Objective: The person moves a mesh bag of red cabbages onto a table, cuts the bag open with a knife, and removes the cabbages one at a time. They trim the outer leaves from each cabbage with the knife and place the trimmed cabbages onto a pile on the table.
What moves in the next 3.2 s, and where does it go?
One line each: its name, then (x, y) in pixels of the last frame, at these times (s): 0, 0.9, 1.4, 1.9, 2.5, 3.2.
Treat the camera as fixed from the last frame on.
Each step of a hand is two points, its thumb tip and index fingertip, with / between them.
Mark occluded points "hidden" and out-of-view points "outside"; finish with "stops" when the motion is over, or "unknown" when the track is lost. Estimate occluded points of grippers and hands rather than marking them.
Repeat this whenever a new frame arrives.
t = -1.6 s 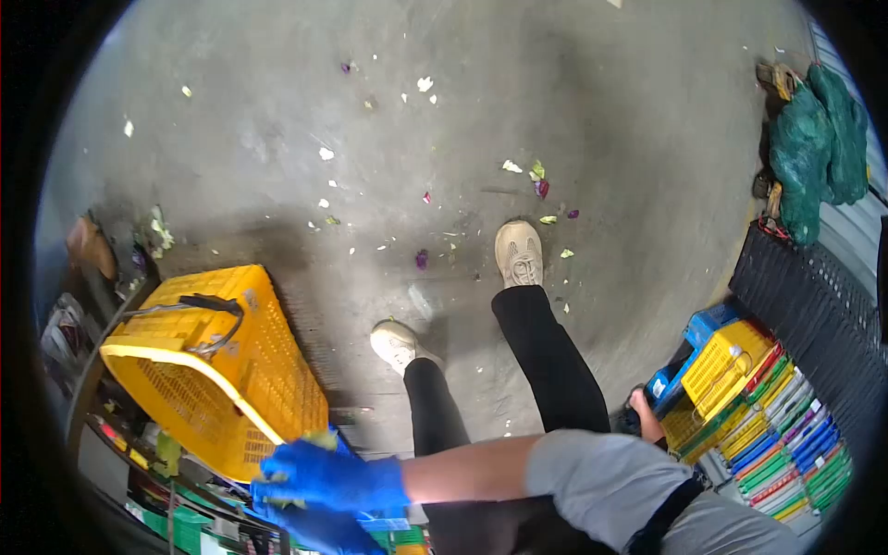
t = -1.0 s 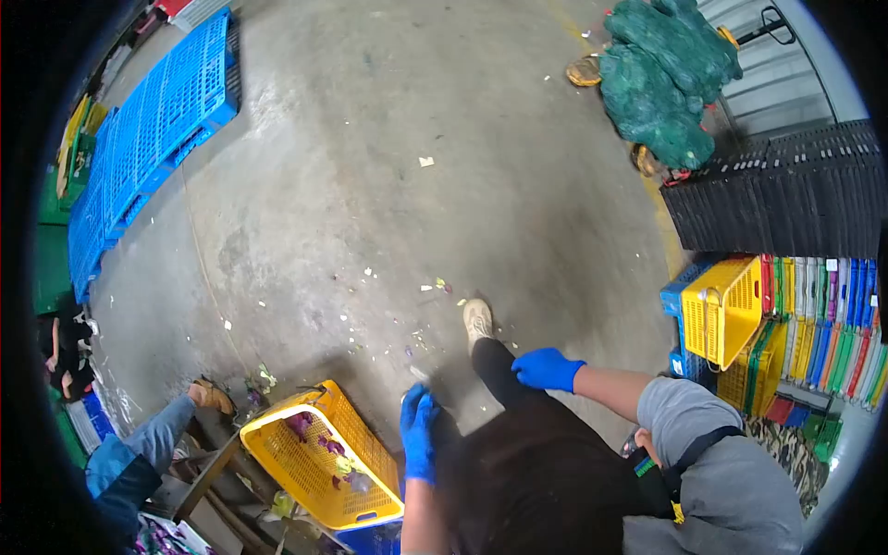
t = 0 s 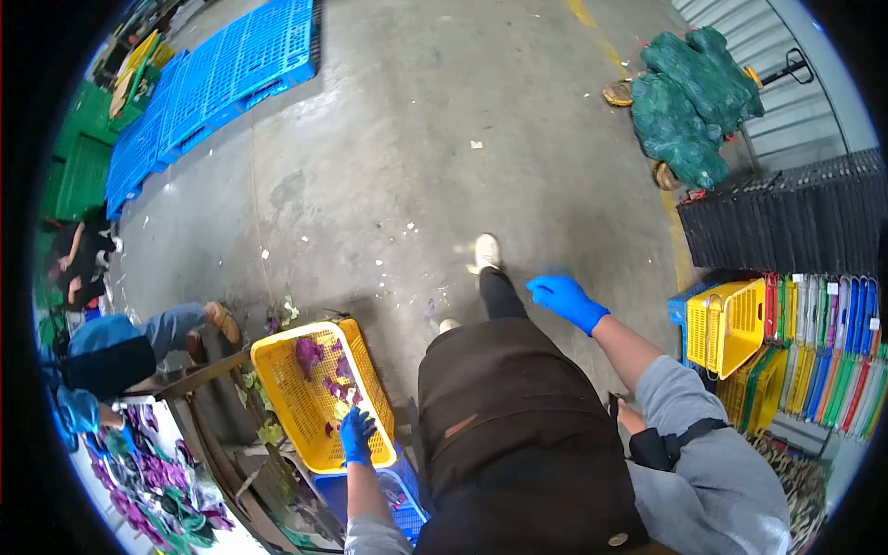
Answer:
left hand: (352, 408)/(359, 409) (378, 391)/(383, 375) (394, 232)/(405, 236) (508, 81)/(503, 102) (627, 20)/(620, 26) (642, 21)/(638, 29)
right hand: (534, 292)/(528, 287) (544, 320)/(538, 314) (617, 294)/(612, 297) (655, 146)/(649, 147) (689, 141)/(683, 144) (734, 121)/(735, 123)

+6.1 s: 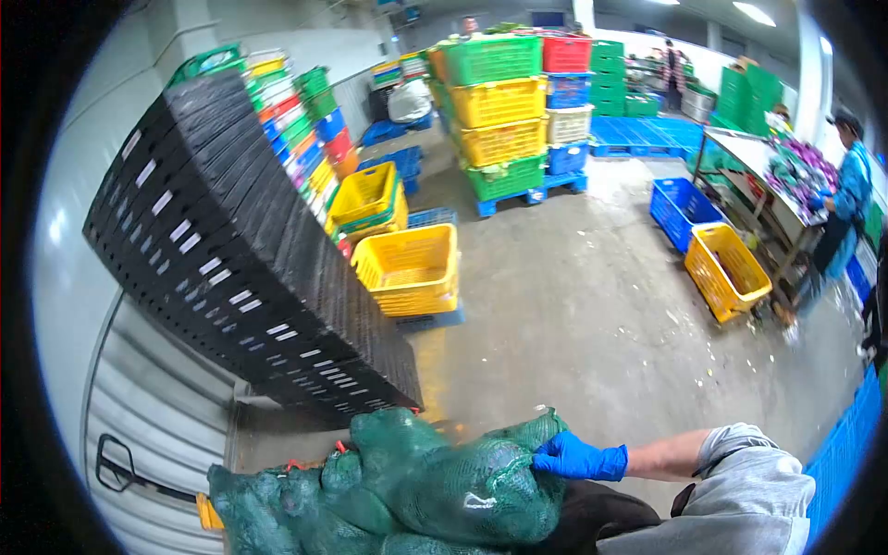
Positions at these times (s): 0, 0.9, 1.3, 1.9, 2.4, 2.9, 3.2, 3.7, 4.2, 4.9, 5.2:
green mesh bag of red cabbages: hidden (636, 312) (645, 229) (647, 158) (641, 125) (647, 110) (656, 107) (673, 104) (700, 99) (750, 124) (760, 143)

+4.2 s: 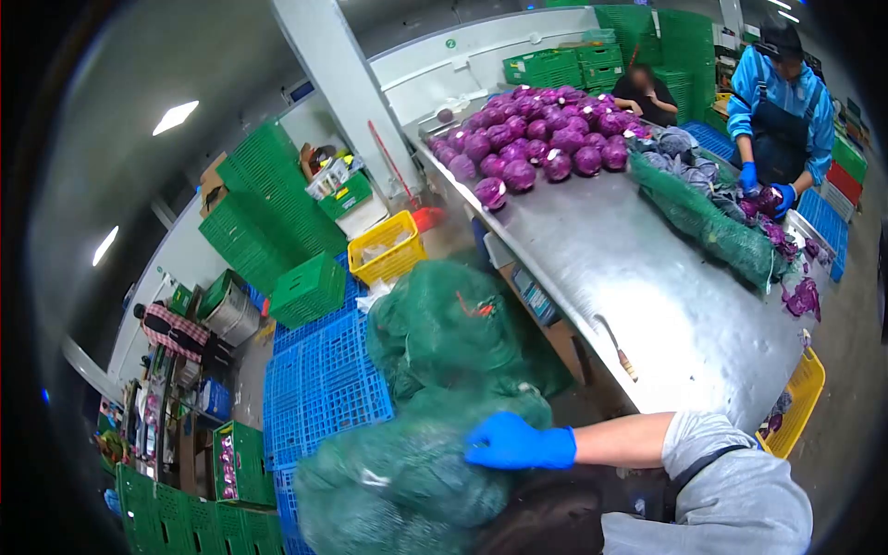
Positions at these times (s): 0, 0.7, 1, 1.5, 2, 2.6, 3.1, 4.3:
green mesh bag of red cabbages: (413, 479) (602, 272) (613, 259) (636, 261) (643, 249) (666, 248) (666, 253) (616, 231)
curved knife with wooden handle: (619, 351) (619, 351) (619, 351) (619, 351) (619, 351) (628, 361) hidden (582, 148)
left hand: outside/(367, 543) (481, 218)/(487, 216) (524, 184)/(526, 188) (545, 218)/(542, 196) (574, 216)/(574, 199) (540, 216)/(539, 206) (536, 218)/(541, 211) (576, 172)/(567, 174)
right hand: (468, 459)/(476, 454) (749, 275)/(747, 278) (722, 285)/(733, 288) (735, 354)/(746, 359) (709, 332)/(729, 349) (623, 369)/(630, 357) (707, 394)/(702, 406) (600, 159)/(588, 145)

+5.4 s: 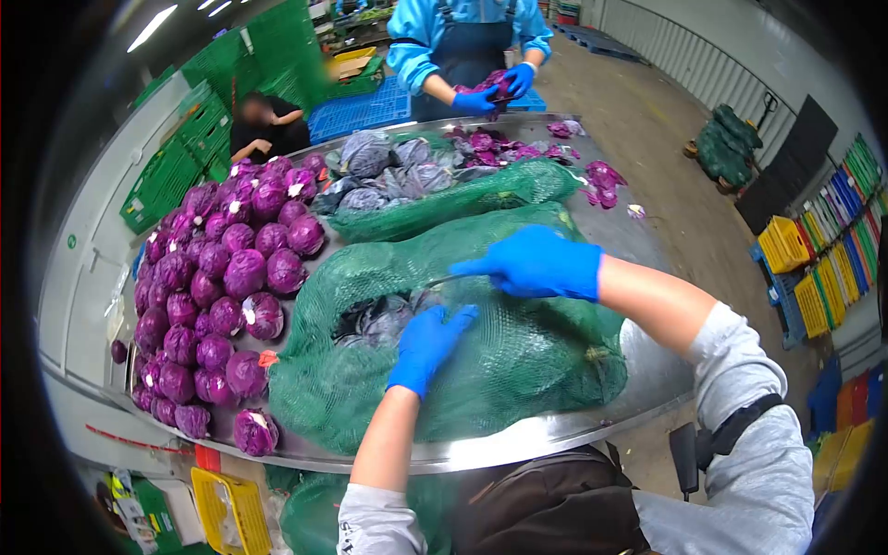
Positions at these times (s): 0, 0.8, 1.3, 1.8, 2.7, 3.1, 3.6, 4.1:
green mesh bag of red cabbages: (444, 340) (496, 327) (497, 326) (479, 333) (470, 333) stops
curved knife with wooden handle: (447, 279) (568, 288) (584, 297) (605, 310) (660, 344) (610, 327) (676, 346) (735, 253)
red cabbage with grey outer leaves: hidden hidden hidden (627, 326) (627, 326) (641, 336) (692, 342) (751, 326)
left hand: (460, 315)/(447, 314) (577, 338)/(554, 330) (610, 342)/(566, 332) (622, 373)/(605, 357) (571, 433)/(558, 414) (618, 366)/(580, 348) (685, 359)/(672, 328) (767, 364)/(769, 348)
right hand: (501, 278)/(460, 269) (617, 293)/(594, 282) (631, 298)/(618, 284) (654, 325)/(641, 304) (676, 357)/(668, 334) (643, 348)/(622, 329) (691, 343)/(675, 357) (745, 266)/(736, 271)

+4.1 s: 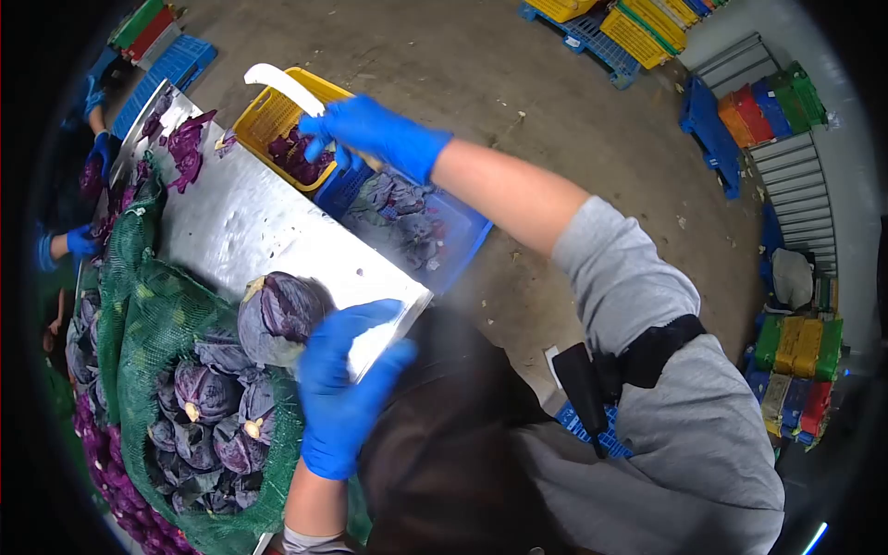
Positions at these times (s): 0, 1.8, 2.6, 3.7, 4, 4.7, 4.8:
curved knife with wooden handle: (308, 103) hidden (492, 12) (489, 35) (504, 42) (499, 50) (502, 50)
left hand: (400, 353)/(385, 313) (541, 411)/(545, 396) (539, 411)/(567, 387) (535, 421)/(540, 409) (528, 415)/(539, 401) (553, 418)/(563, 405) (543, 416)/(552, 404)
right hand: (304, 128)/(310, 140) outside outside (495, 4)/(475, 7) (513, 15)/(495, 16) (505, 21)/(486, 23) (509, 22)/(490, 24)

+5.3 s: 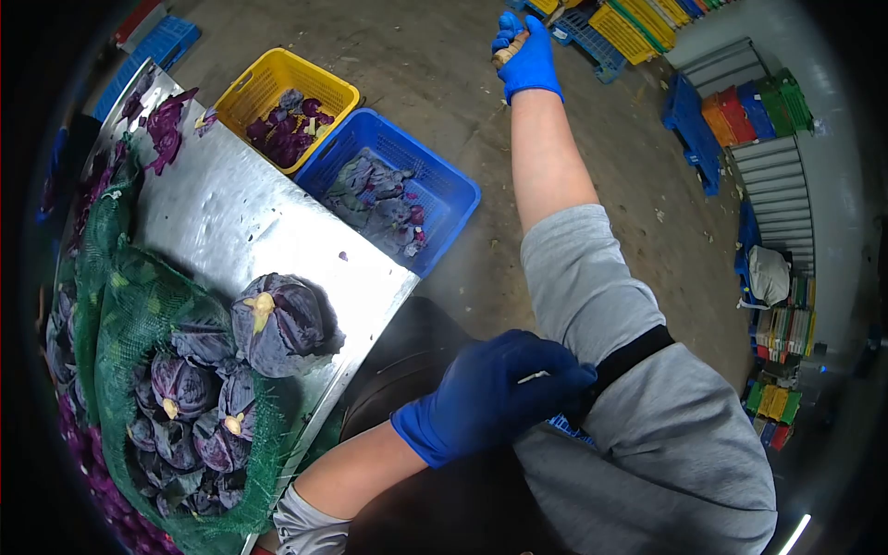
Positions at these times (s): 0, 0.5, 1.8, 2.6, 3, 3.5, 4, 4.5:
curved knife with wooden handle: (515, 44) (539, 55) (538, 85) (537, 81) (545, 83) (539, 85) (308, 231) (299, 235)
red cabbage with grey outer leaves: (280, 325) (280, 325) (280, 325) (280, 325) (280, 325) (280, 325) (273, 325) (291, 294)
left hand: (558, 389)/(585, 358) (587, 418)/(601, 401) (560, 417)/(577, 393) (569, 404)/(575, 380) (581, 414)/(579, 373) (579, 413)/(575, 367) (264, 363)/(215, 339) (293, 307)/(233, 285)
right hand: (529, 16)/(508, 15) (554, 31)/(536, 28) (544, 65)/(528, 63) (544, 60)/(526, 58) (551, 62)/(533, 59) (545, 66)/(528, 63) (330, 264)/(324, 241) (310, 261)/(314, 258)

